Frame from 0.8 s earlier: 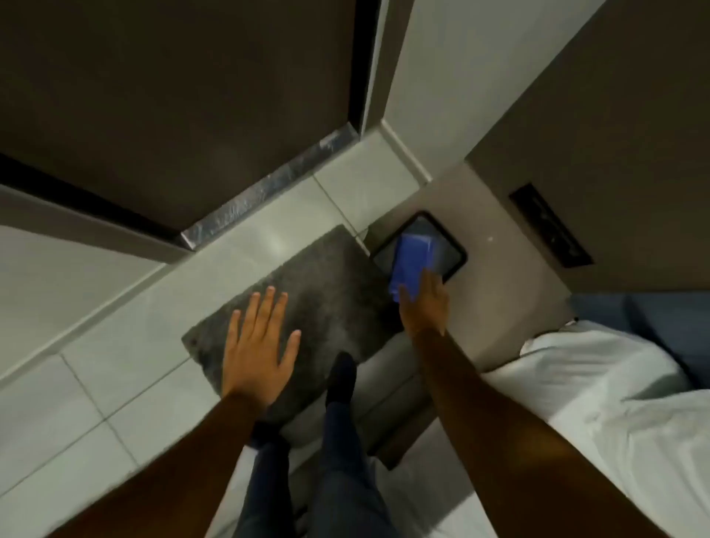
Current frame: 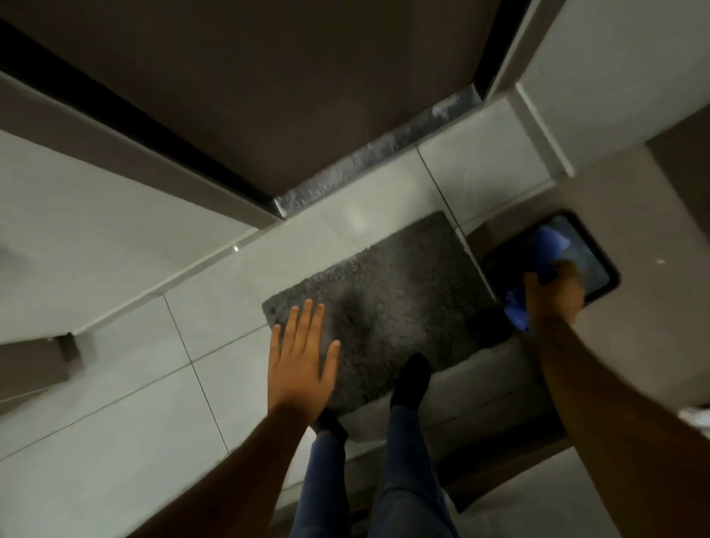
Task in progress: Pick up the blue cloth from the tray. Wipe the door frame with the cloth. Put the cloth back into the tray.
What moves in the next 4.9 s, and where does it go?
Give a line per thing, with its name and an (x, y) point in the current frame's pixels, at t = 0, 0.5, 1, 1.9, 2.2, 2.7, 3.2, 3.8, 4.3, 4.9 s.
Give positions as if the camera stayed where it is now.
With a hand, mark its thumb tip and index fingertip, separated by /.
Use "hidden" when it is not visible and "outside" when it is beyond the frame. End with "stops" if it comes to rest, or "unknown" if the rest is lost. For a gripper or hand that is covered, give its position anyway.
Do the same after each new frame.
blue cloth: (537, 272) (85, 147) hidden hidden hidden hidden outside hidden hidden (486, 354)
left hand: (335, 343)/(316, 305) outside unknown
right hand: (535, 277)/(554, 266) (43, 177)/(38, 125) unknown

